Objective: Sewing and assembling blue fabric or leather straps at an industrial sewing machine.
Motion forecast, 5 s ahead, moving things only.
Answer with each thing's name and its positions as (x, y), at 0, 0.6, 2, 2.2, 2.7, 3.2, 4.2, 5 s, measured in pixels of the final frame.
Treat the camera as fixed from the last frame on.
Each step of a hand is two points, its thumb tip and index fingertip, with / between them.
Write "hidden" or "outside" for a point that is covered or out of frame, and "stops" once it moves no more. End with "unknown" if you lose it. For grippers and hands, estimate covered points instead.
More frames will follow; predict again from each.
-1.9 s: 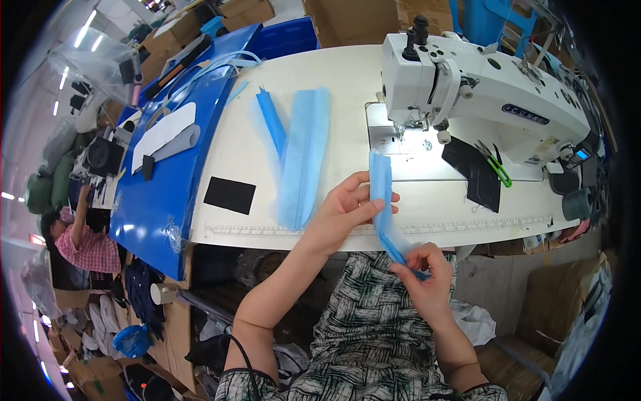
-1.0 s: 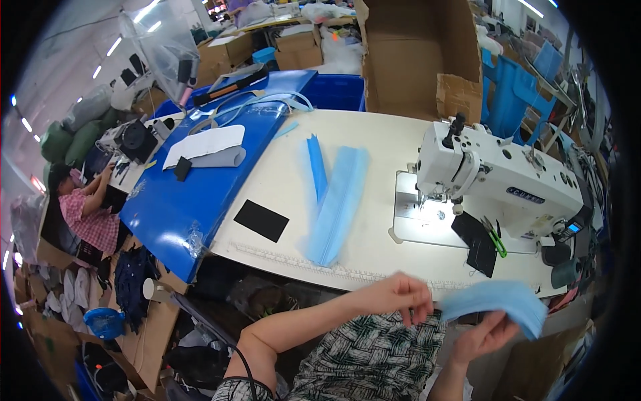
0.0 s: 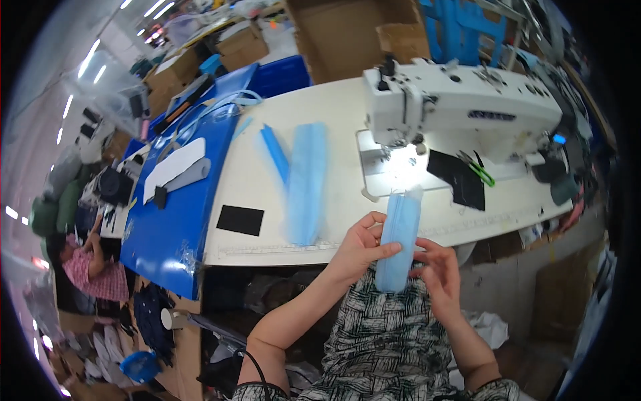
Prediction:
light blue zipper strip: (398, 243) (399, 249) (409, 223) (407, 224) (408, 230) (397, 238) (383, 239) (389, 223)
left hand: (398, 245)/(394, 224) (404, 221)/(401, 213) (395, 183)/(392, 170) (396, 185)/(396, 171) (393, 186)/(394, 172) (383, 191)/(383, 192) (380, 203)/(377, 195) (385, 178)/(382, 183)
right hand: (422, 273)/(426, 256) (402, 265)/(407, 261) (413, 225)/(419, 237) (412, 226)/(420, 239) (414, 229)/(417, 240) (403, 238)/(404, 241) (389, 215)/(392, 215) (395, 199)/(398, 199)

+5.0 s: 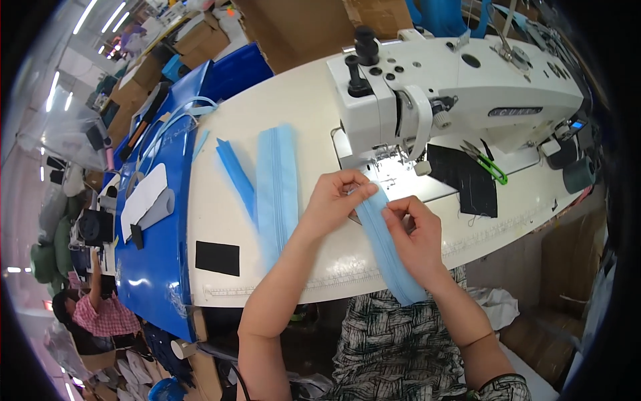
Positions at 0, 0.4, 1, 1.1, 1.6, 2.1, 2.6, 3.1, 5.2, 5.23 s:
light blue zipper strip: (385, 244) (386, 244) (375, 241) (375, 241) (374, 242) (373, 242) (375, 243) (381, 242) (390, 231) (391, 231)
left hand: (374, 187)/(371, 192) (375, 187)/(370, 191) (367, 181)/(363, 175) (366, 181)/(362, 174) (365, 183)/(361, 179) (367, 180)/(360, 175) (370, 196)/(378, 182) (372, 192)/(379, 179) (387, 289)/(388, 294) (388, 287)/(389, 294)
right hand: (389, 213)/(393, 212) (393, 211)/(394, 198) (379, 209)/(380, 197) (379, 210)/(380, 196) (378, 211)/(379, 197) (379, 211)/(378, 190) (382, 211)/(382, 193) (386, 204)/(386, 184) (411, 298)/(421, 276) (413, 297)/(423, 276)

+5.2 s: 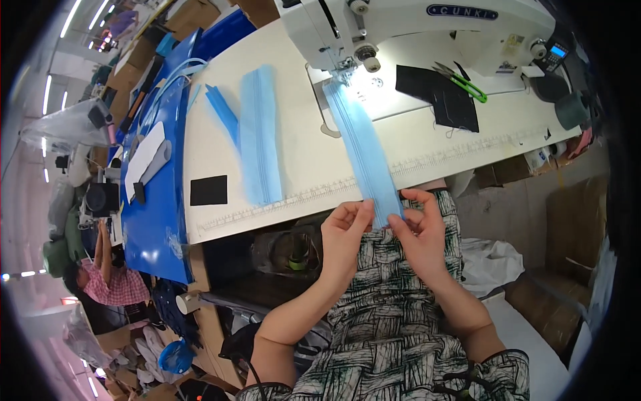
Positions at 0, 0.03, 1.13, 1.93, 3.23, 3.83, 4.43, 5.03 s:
light blue zipper strip: (364, 147) (364, 147) (359, 150) (360, 151) (358, 151) (351, 149) (350, 139) (352, 136)
left hand: (366, 206)/(369, 215) (366, 205)/(370, 215) (377, 204)/(384, 209) (353, 126)/(363, 121) (357, 130)/(352, 115) (351, 130)/(355, 116) (350, 116)/(354, 105) (350, 123)/(357, 107)
right hand: (394, 218)/(402, 196) (395, 217)/(404, 195) (406, 223)/(394, 212) (401, 231)/(398, 225) (394, 234)/(389, 227) (381, 233)/(373, 226) (386, 215)/(376, 206) (385, 207)/(378, 199)

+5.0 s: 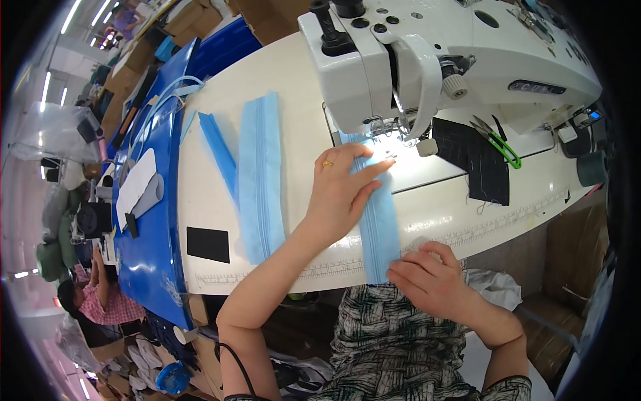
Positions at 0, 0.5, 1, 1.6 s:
left hand: (374, 184)/(385, 168) (373, 183)/(381, 177) stops
right hand: (405, 282)/(399, 275) (408, 277)/(402, 270) (405, 264)/(399, 253) (404, 184)/(388, 163)

